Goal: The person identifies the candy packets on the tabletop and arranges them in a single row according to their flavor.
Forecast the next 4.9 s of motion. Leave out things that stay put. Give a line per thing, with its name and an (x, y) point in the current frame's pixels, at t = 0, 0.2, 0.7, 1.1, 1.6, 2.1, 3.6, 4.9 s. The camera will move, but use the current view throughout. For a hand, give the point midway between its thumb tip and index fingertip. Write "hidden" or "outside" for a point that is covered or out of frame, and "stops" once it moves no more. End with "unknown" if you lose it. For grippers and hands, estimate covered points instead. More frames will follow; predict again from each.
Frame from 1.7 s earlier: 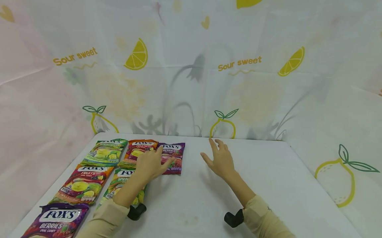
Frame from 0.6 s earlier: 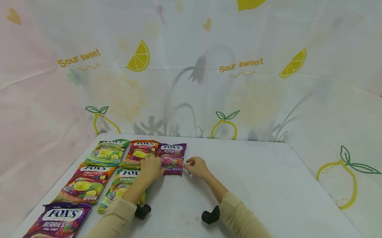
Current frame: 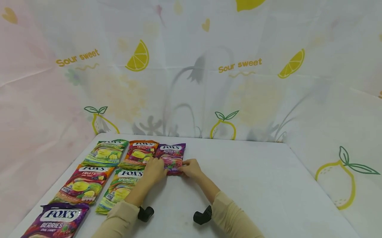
purple Fox's Berries candy packet: (171, 159) (173, 158) (176, 162) (179, 162) (198, 160) (223, 158) (255, 160) (264, 164)
left hand: (162, 168) (163, 167) (161, 169) (165, 167) (184, 163) (210, 162) (244, 164) (253, 170)
right hand: (176, 168) (179, 167) (185, 165) (188, 166) (208, 164) (234, 163) (268, 165) (277, 170)

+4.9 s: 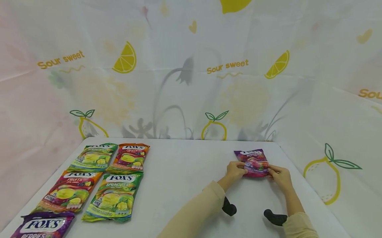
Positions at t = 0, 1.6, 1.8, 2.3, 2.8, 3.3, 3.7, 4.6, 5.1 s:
left hand: (244, 169) (242, 180) (243, 181) (241, 183) (243, 182) (245, 183) (243, 185) (232, 191) (225, 195)

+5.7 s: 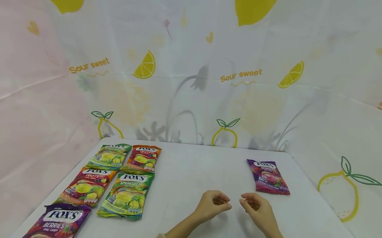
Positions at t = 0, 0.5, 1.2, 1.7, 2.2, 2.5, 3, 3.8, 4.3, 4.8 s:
left hand: (227, 205) (218, 206) (205, 205) (193, 203) (180, 200) (175, 200) (169, 201) (155, 208) (144, 212) (135, 215)
right hand: (237, 199) (228, 203) (220, 204) (212, 203) (201, 207) (194, 210) (181, 213) (166, 217) (156, 221) (148, 225)

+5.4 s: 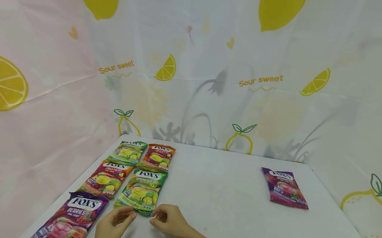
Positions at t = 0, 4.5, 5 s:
purple Fox's Berries candy packet: (71, 219) (77, 216) (85, 209)
right hand: (147, 220) (90, 219) (99, 208)

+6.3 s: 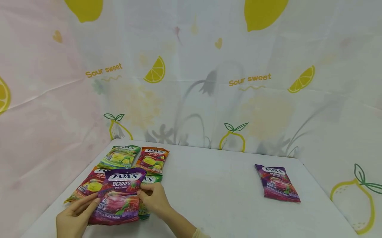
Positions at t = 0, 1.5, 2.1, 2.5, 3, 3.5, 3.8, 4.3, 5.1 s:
purple Fox's Berries candy packet: (119, 196) (157, 182) (173, 176) (184, 172) (195, 170) (203, 168) (208, 168) (218, 168) (229, 169)
left hand: (94, 194) (136, 180) (154, 174) (166, 170) (177, 167) (186, 165) (193, 164) (203, 166) (216, 169)
right hand: (133, 190) (170, 178) (185, 174) (195, 171) (205, 170) (213, 169) (219, 169) (229, 168) (240, 169)

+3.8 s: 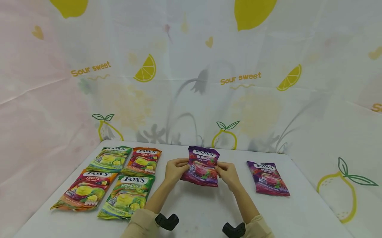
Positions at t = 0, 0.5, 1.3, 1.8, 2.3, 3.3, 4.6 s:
purple Fox's Berries candy packet: (202, 167) (211, 166) (222, 167) (229, 170) (236, 171) (241, 174) (240, 176)
left hand: (186, 164) (196, 165) (209, 167) (217, 170) (225, 172) (231, 175) (224, 185)
right hand: (212, 168) (221, 166) (233, 167) (240, 168) (247, 170) (252, 173) (251, 178)

